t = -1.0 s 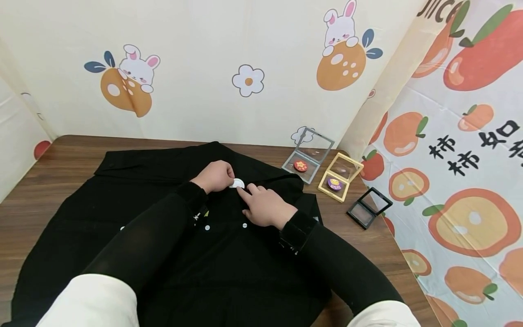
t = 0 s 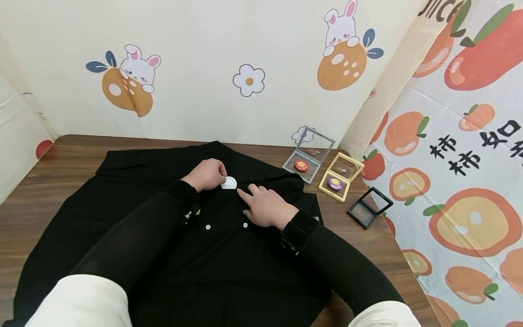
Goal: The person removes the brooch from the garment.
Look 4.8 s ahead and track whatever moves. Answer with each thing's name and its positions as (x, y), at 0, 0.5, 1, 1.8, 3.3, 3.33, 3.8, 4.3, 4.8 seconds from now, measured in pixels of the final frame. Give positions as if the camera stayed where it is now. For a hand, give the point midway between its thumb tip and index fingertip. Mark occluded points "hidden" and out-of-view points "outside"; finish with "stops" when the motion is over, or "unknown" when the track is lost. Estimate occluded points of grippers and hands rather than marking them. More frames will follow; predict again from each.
round orange brooch with white back: (229, 183) (226, 184) (233, 177) (234, 174) (244, 189) stops
left hand: (223, 179) (221, 179) (226, 173) (225, 178) (233, 195) (233, 195) (234, 195) (233, 195) (231, 191)
right hand: (239, 202) (239, 209) (238, 206) (239, 177) (242, 191) stops

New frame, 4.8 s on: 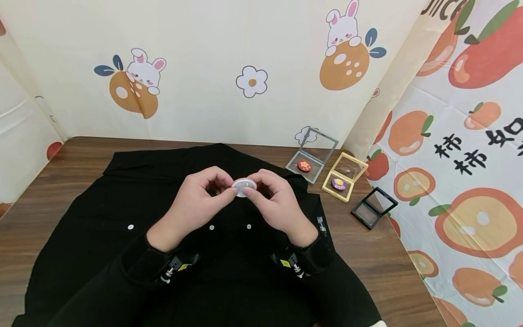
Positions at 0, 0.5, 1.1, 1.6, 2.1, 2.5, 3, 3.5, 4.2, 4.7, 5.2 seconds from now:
round orange brooch with white back: (244, 187) (245, 191) (252, 201) (258, 209) (262, 199) (274, 198) (321, 198) (358, 198) (363, 210) stops
left hand: (234, 190) (236, 193) (242, 201) (247, 208) (241, 198) (229, 203) (217, 206) stops
right hand: (243, 189) (247, 187) (247, 198) (251, 208) (258, 201) (271, 203) (317, 202) (358, 203) (366, 209) (370, 210) (370, 210)

